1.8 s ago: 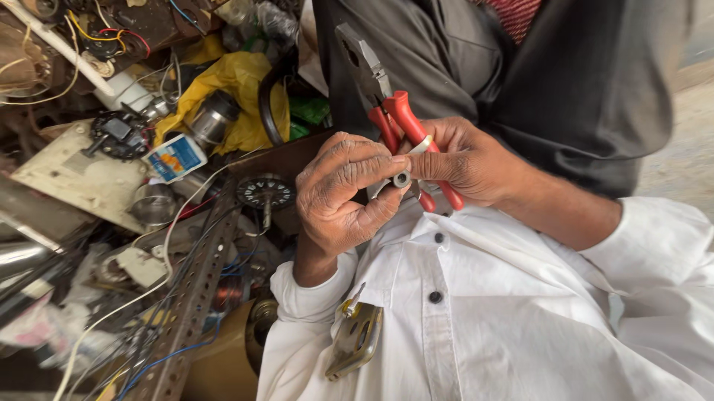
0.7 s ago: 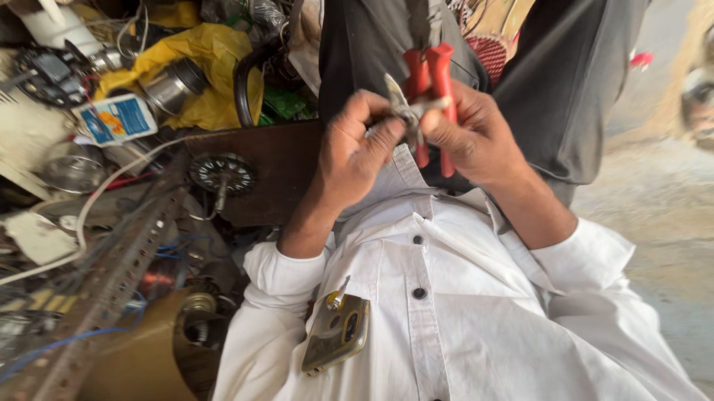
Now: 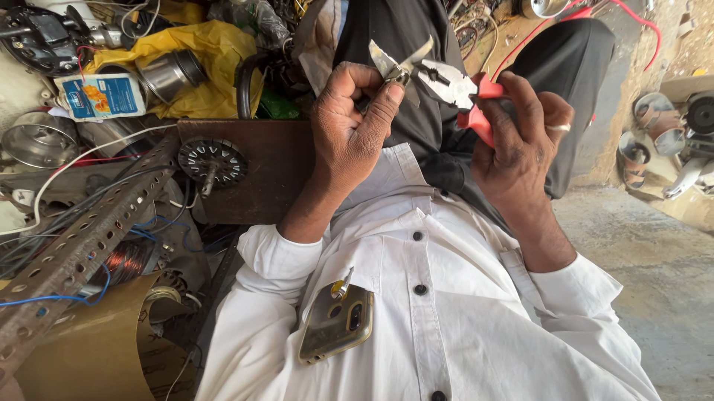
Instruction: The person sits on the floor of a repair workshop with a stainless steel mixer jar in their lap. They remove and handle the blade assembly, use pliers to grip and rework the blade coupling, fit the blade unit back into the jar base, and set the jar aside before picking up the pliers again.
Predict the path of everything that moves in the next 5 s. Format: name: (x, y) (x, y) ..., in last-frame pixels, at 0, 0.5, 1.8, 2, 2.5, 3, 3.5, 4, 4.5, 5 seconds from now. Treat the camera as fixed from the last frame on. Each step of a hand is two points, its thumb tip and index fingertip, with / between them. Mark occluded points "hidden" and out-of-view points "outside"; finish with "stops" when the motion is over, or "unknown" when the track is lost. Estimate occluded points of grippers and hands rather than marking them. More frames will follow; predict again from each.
red-handled pliers: (477, 100) (484, 89) (456, 78) (457, 73) (464, 64) (480, 91) (473, 94) (484, 82) (498, 92) (499, 99)
metal mixer blade: (400, 74) (399, 65) (377, 71) (371, 71) (365, 78) (372, 75) (380, 77) (369, 90) (391, 122) (396, 129)
left hand: (396, 90)/(386, 94) (399, 77)/(385, 82) (365, 54)/(388, 54) (358, 50)/(372, 65) (351, 38)/(364, 71) (341, 51)/(378, 61) (367, 67)/(379, 66) (345, 59)/(376, 81) (389, 81)/(395, 104) (384, 90)/(394, 116)
right hand: (488, 131)/(485, 102) (503, 122)/(499, 90) (484, 100)/(484, 82) (489, 95)/(485, 74) (484, 103)/(489, 77) (501, 123)/(496, 89) (491, 120)/(502, 99) (514, 114)/(509, 84) (536, 99)/(548, 81) (515, 107)/(531, 78)

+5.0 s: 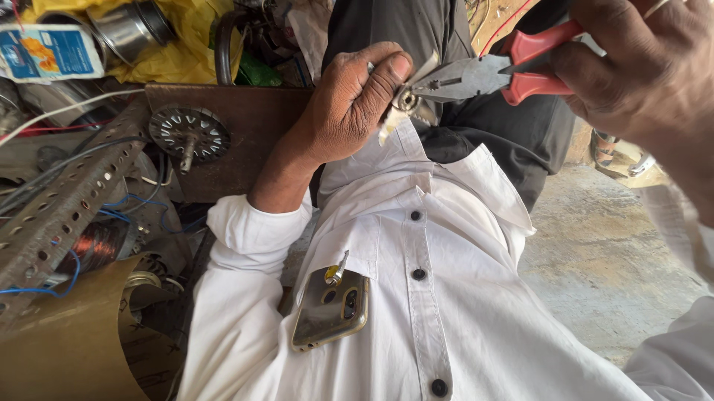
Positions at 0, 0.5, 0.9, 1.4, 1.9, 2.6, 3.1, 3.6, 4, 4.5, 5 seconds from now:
red-handled pliers: (513, 70) (466, 96) (462, 88) (441, 56) (481, 43) (487, 25) outside (495, 14) (515, 10) (508, 0) (490, 68)
metal mixer blade: (406, 100) (381, 41) (382, 42) (361, 5) outside (384, 8) outside (437, 40) (446, 57) (427, 43) (401, 8)
left hand: (398, 54)/(402, 85) (353, 28)/(377, 21) (358, 31)/(377, 21) outside outside outside outside (417, 17)/(434, 32) (431, 46)/(436, 59) (423, 48)/(431, 65) outside/(412, 23)
right hand: (529, 80)/(552, 48) (486, 131)/(489, 94) (488, 135)/(486, 94) (464, 78)/(479, 68) (484, 81)/(485, 47) (531, 55)/(540, 21) (515, 34)/(523, 6) (463, 59)/(450, 45) (476, 53)/(466, 48) (469, 55)/(471, 40) (474, 114)/(487, 83)

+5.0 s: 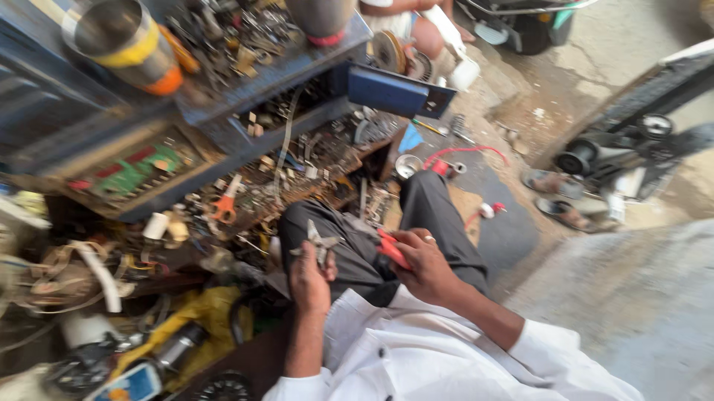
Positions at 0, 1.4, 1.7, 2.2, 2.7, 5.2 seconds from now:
red-handled pliers: (383, 241) (375, 268) (380, 259) (401, 243) (397, 247) (380, 247)
metal mixer blade: (320, 244) (308, 253) (310, 255) (320, 262) (325, 262) (322, 274)
left hand: (306, 244)/(332, 246) (304, 265)/(310, 247) (297, 263)/(316, 264) (304, 263)/(327, 268) (316, 260)/(333, 265) (310, 281)/(325, 291)
right hand: (396, 268)/(387, 248) (375, 292)/(383, 270) (385, 278)/(388, 258) (436, 256)/(420, 243) (436, 251)/(422, 241) (409, 254)/(401, 238)

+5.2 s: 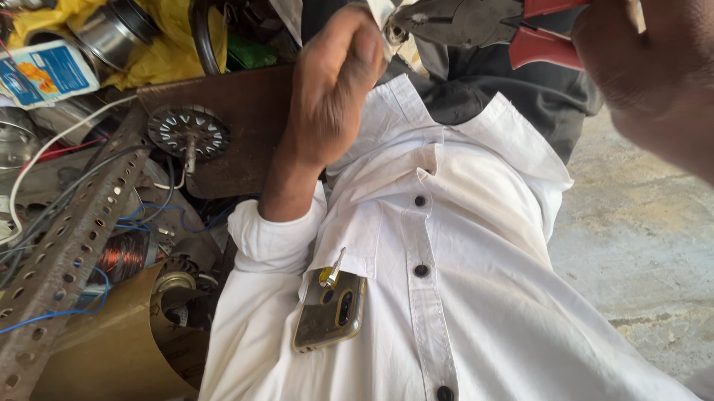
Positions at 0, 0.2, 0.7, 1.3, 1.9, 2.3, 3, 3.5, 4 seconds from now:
red-handled pliers: (522, 22) (518, 29) (553, 14) (564, 38) (559, 42) (546, 68) (501, 50) outside outside
metal mixer blade: (395, 31) (389, 30) (401, 59) (420, 90) (425, 94) (394, 29) (393, 11) outside outside
left hand: (371, 41)/(382, 64) (367, 31)/(388, 44) (373, 40)/(398, 43) (409, 63)/(399, 84) (412, 73)/(409, 88) (368, 34)/(380, 40) (370, 15)/(380, 37) outside outside
right hand: (561, 64)/(588, 29) (548, 72)/(577, 28) (556, 44)/(573, 17) (578, 45)/(569, 22) (581, 43)/(571, 7) (560, 98)/(571, 52) (525, 64)/(562, 66) outside outside

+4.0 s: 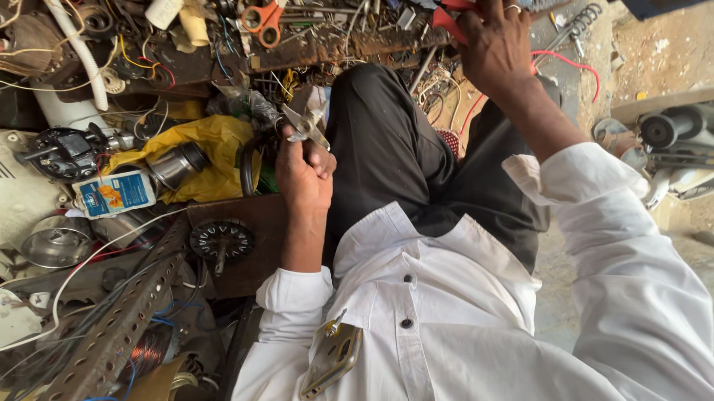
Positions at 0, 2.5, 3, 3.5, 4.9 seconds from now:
red-handled pliers: (444, 11) outside stops
metal mixer blade: (306, 127) (491, 139) (480, 141) (516, 160) (429, 170)
steel mixer jar with yellow band and pink base: hidden outside outside outside (375, 145)
left hand: (286, 129)/(306, 137) outside outside outside (399, 158)/(403, 143)
right hand: (462, 44)/(468, 25) (509, 115)/(499, 123) (496, 124)/(487, 130) (534, 119)/(518, 109) (427, 126)/(409, 144)

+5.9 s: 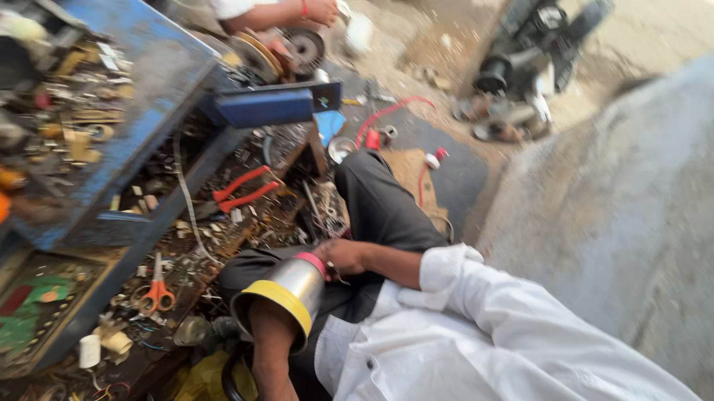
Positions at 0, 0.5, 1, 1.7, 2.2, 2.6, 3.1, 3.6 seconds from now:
metal mixer blade: (332, 268) (334, 269) (326, 270) (342, 241) (352, 233) (354, 239) (350, 243) (345, 248)
steel mixer jar with yellow band and pink base: (282, 299) (275, 288) (277, 283) (299, 256) (308, 241) (309, 246) (303, 237) (290, 241)
left hand: (290, 295)/(283, 283) (285, 298)/(279, 292) (291, 282)/(287, 281) (306, 245)/(302, 253) (319, 228)/(314, 236) (322, 233)/(320, 235) (275, 259)/(237, 258) (262, 245)/(259, 242)
right hand: (311, 265)/(311, 272) (307, 239)/(308, 264) (300, 244)/(295, 260) (317, 215)/(308, 229) (331, 204)/(319, 211) (329, 203)/(318, 219) (328, 205)/(311, 209) (327, 209)/(309, 224)

